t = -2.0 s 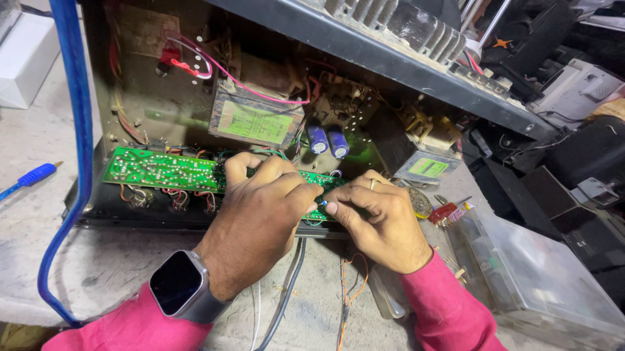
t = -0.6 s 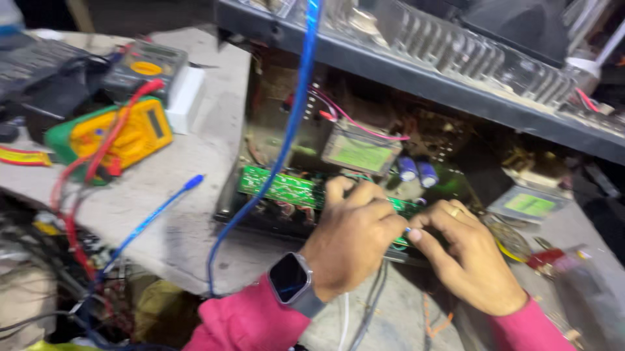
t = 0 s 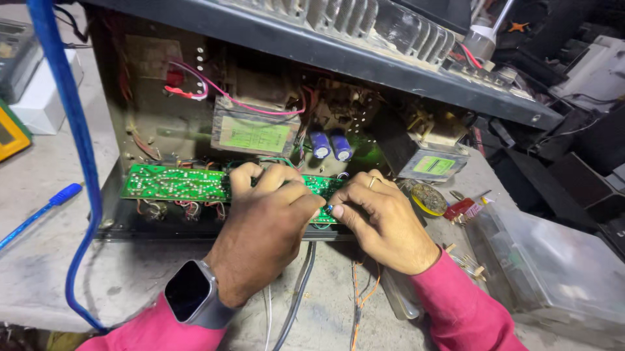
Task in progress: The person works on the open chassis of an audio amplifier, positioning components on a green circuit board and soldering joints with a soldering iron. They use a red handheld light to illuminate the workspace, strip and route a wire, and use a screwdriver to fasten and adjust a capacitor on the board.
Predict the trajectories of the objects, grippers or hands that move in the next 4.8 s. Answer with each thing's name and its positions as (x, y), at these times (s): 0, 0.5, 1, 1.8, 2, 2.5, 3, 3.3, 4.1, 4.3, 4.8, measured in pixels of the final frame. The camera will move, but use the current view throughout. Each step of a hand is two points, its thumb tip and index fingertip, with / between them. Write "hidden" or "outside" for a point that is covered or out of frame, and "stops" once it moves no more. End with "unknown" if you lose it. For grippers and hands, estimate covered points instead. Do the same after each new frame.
small blue capacitor: (329, 208) (328, 213) (329, 213) (335, 212) (335, 215) hidden hidden hidden (347, 214) (338, 217) (332, 218)
left hand: (302, 216)/(322, 207) (303, 219)/(321, 211) (306, 221)/(323, 211) (327, 227)/(327, 216) (327, 226)/(328, 218) (328, 233)/(338, 221) (340, 240)/(341, 232) (341, 240)/(343, 234) (338, 225)/(334, 220) (332, 220)/(329, 217) (326, 217)/(321, 213)
right hand: (336, 211)/(339, 207) (334, 217)/(334, 209) (334, 217)/(336, 210) (339, 215)/(341, 211) (339, 217)/(343, 215) (345, 231)/(350, 224) (353, 230)/(351, 226) (352, 228)/(344, 223) (353, 216)/(345, 214) (344, 220)/(341, 212) (336, 221)/(335, 211)

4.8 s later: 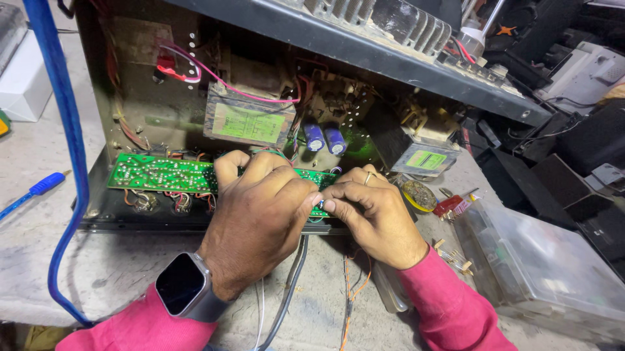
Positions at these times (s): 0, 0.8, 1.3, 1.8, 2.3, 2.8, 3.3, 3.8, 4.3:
small blue capacitor: (321, 204) (319, 205) (322, 202) (324, 201) (326, 201) (337, 205) hidden hidden hidden
left hand: (316, 200)/(310, 195) (313, 198)/(307, 195) (311, 202)/(307, 197) (324, 220)/(319, 204) (323, 213)/(322, 203) (314, 209)/(327, 196) (304, 202)/(307, 186) stops
right hand: (326, 206)/(325, 196) (323, 208)/(326, 198) (327, 205)/(324, 199) (328, 207)/(329, 205) (331, 207)/(330, 201) (337, 206)/(338, 204) (459, 190)/(456, 186) (417, 181)/(416, 175) (417, 184)/(417, 179)

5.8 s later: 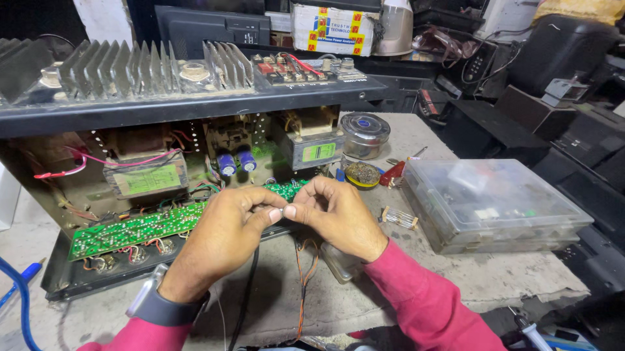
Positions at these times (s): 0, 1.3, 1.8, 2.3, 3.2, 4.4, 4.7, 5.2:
soldering iron with light blue handle: (532, 333) hidden hidden (460, 278) (308, 213) (310, 215) (317, 216) (318, 214)
left hand: (278, 212)/(282, 204) (246, 206)/(249, 203) (241, 205)/(243, 203) (237, 206)/(240, 206) (228, 202)/(231, 207) stops

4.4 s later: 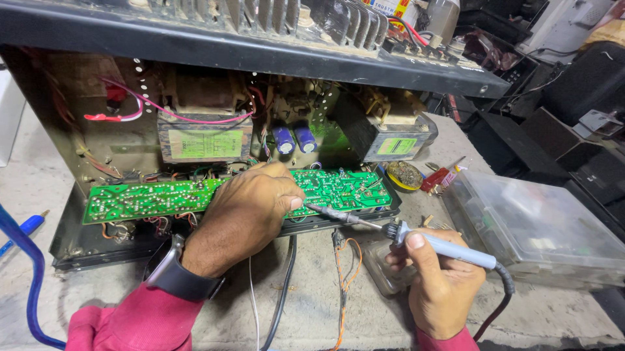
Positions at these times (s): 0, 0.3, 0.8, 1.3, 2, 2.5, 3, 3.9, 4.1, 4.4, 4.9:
soldering iron with light blue handle: (404, 235) (413, 239) (414, 237) (418, 236) (424, 238) (418, 244) (405, 246) (407, 246) (402, 247) (396, 247) (400, 253)
right hand: (416, 239)/(413, 237) (427, 243)/(423, 241) (430, 243)/(424, 238) (434, 243)/(429, 237) (438, 246)/(436, 237) (431, 252)/(429, 243) (417, 254)/(415, 246) (421, 253)/(416, 244) (417, 255)/(413, 247) (410, 254)/(407, 246) (412, 261)/(413, 256)

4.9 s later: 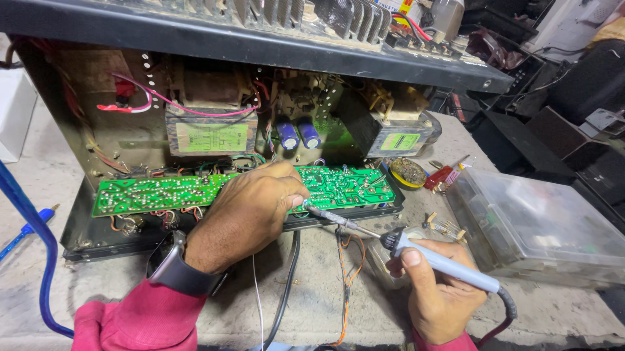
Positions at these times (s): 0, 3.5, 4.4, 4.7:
soldering iron with light blue handle: (402, 245) outside hidden hidden
right hand: (415, 253)/(416, 248) outside (465, 281)/(464, 269) (332, 203)/(334, 193)

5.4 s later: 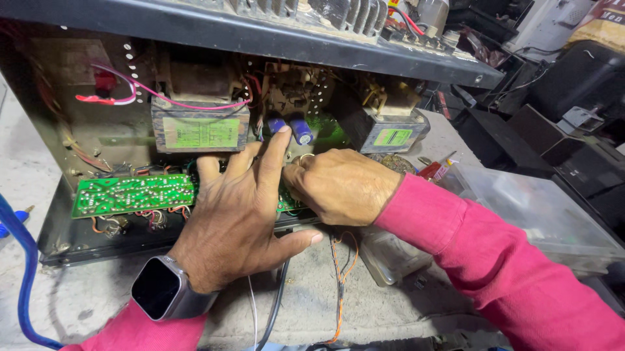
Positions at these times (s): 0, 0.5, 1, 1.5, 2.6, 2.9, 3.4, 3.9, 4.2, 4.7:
left hand: (320, 240)/(276, 130) (315, 235)/(269, 126) (310, 223)/(267, 124) (301, 225)/(260, 124) (311, 249)/(284, 138) (319, 245)/(298, 141) (325, 251)/(308, 151) (332, 254)/(320, 156) (340, 252)/(329, 158) (332, 243)/(321, 154)
right hand: (308, 198)/(307, 184) (309, 202)/(300, 180) (309, 201)/(287, 186) (299, 205)/(289, 182) (408, 253)/(414, 242) (451, 255)/(460, 255) (460, 253)/(472, 256) (476, 261)/(485, 267) (469, 259)/(477, 264) (453, 252)/(459, 257)

